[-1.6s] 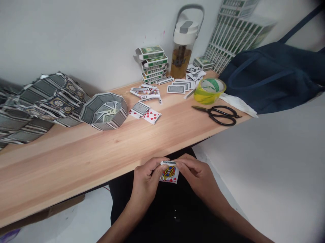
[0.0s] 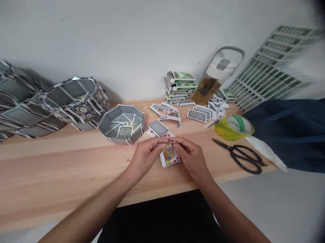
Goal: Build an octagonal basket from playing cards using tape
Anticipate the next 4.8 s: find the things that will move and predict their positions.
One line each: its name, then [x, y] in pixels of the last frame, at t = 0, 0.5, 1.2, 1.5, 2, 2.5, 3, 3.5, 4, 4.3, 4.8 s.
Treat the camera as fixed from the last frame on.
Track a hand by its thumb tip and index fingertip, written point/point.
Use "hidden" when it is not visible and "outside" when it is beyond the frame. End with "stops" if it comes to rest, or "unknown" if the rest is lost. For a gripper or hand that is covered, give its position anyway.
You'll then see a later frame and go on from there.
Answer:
folded jack of hearts playing card: [169, 155] [167, 155] [167, 156] [164, 156] [164, 155] [164, 157] [164, 159] [164, 160] [165, 162] stops
left hand: [167, 145]/[171, 145] [166, 145]/[164, 146] [165, 147]/[165, 153] [162, 147]/[164, 154] [160, 150]/[165, 147] [163, 147]/[161, 146] [163, 146]/[160, 152] [163, 149]/[164, 153] [164, 153]/[166, 152] [166, 153]/[166, 152] [169, 151]/[168, 150]
right hand: [174, 144]/[168, 140] [174, 147]/[167, 143] [176, 143]/[173, 149] [172, 145]/[173, 152] [171, 145]/[174, 153] [171, 146]/[173, 152] [171, 148]/[170, 155] [167, 151]/[167, 155] [168, 152]/[170, 159] [169, 152]/[172, 160] [170, 150]/[173, 158]

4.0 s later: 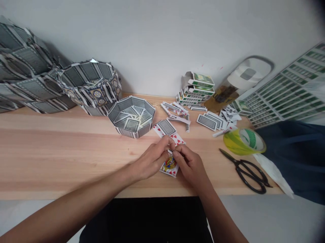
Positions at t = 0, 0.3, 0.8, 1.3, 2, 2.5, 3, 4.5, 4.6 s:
folded jack of hearts playing card: [170, 163] [172, 164] [173, 164] [172, 164] [171, 156] [168, 160] [167, 160] [177, 159] [176, 159]
left hand: [171, 153]/[173, 152] [173, 153]/[174, 152] [177, 152]/[175, 151] [176, 151]/[174, 152] [173, 144]/[169, 152] [174, 148]/[170, 156] [177, 149]/[170, 156] stops
right hand: [174, 152]/[174, 160] [175, 153]/[176, 162] [177, 151]/[178, 160] [176, 153]/[177, 162] [182, 148]/[180, 158] [177, 151]/[181, 164] [175, 153]/[174, 161] [184, 147]/[184, 159] [184, 147]/[184, 160]

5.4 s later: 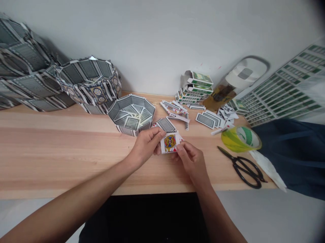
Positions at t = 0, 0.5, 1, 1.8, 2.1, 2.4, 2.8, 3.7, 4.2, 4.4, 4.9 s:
folded jack of hearts playing card: [170, 142] [173, 139] [173, 141] [169, 144] [169, 144] [169, 144] [169, 145] [171, 144] [169, 148] stops
left hand: [167, 131]/[163, 143] [169, 132]/[167, 141] [170, 135]/[170, 128] [168, 137]/[170, 133] [168, 137]/[170, 134] [169, 137]/[170, 135] [170, 137]/[169, 136] [173, 140]/[170, 140] [172, 143]/[172, 140] [173, 142]/[176, 141] [175, 147]/[177, 141]
right hand: [178, 145]/[177, 156] [176, 145]/[173, 151] [175, 145]/[171, 148] [173, 147]/[172, 152] [174, 146]/[172, 152] [174, 147]/[172, 152] [174, 146]/[174, 153] [178, 144]/[174, 143] [177, 147]/[171, 140] [178, 147]/[171, 141] [177, 148]/[171, 144]

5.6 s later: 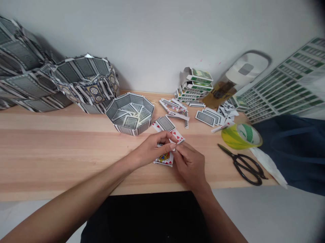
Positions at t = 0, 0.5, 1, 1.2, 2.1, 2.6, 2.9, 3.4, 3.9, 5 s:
folded jack of hearts playing card: [165, 156] [166, 159] [166, 160] [167, 159] [165, 157] [167, 159] [167, 159] [166, 160] [166, 162] [168, 158]
left hand: [178, 146]/[177, 144] [179, 148]/[176, 144] [178, 149]/[174, 145] [180, 148]/[174, 146] [177, 145]/[169, 153] [181, 154]/[174, 153] [180, 155]/[175, 149] [179, 157]/[173, 154] [178, 160]/[176, 159] [176, 145]/[167, 152]
right hand: [174, 150]/[171, 156] [174, 151]/[168, 150] [174, 152]/[169, 150] [176, 150]/[172, 152] [178, 147]/[176, 153] [178, 145]/[180, 159] [178, 146]/[177, 158] [177, 150]/[172, 157] [175, 153]/[173, 161] [181, 148]/[179, 157]

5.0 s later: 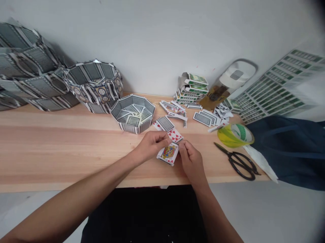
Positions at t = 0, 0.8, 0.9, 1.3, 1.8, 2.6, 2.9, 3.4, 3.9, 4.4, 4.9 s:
folded jack of hearts playing card: [169, 153] [174, 151] [175, 150] [171, 147] [171, 151] [178, 143] [174, 142] [178, 155] [180, 158] [185, 160] [182, 162]
left hand: [175, 140]/[167, 147] [175, 136]/[172, 145] [175, 135]/[174, 143] [177, 139]/[174, 144] [177, 141]/[169, 150] [176, 137]/[171, 149] [173, 138]/[167, 147] [177, 158]/[184, 135] [180, 152]/[175, 154] [183, 155]/[174, 163] [181, 150]/[168, 158]
right hand: [180, 144]/[178, 152] [187, 145]/[184, 154] [188, 144]/[184, 154] [187, 144]/[181, 154] [181, 145]/[179, 154] [191, 144]/[186, 155] [186, 144]/[182, 150] [181, 146]/[183, 139] [181, 145]/[179, 151] [187, 145]/[184, 153] [192, 157]/[189, 154]

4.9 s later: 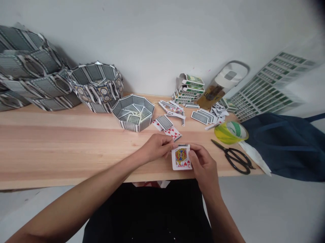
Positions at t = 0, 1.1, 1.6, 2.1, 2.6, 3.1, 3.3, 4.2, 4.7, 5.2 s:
left hand: [180, 146]/[167, 154] [180, 147]/[176, 150] [172, 148]/[169, 156] [172, 148]/[169, 155] [174, 170]/[176, 168] [173, 165]/[173, 170] [173, 164]/[173, 169] [172, 166]/[173, 172] [170, 166]/[172, 170] [169, 165]/[171, 167]
right hand: [190, 152]/[188, 150] [183, 166]/[182, 168] [182, 162]/[181, 164] [182, 161]/[181, 164] [182, 163]/[182, 168] [180, 168]/[176, 165] [180, 167]/[175, 168] [181, 167]/[177, 171] stops

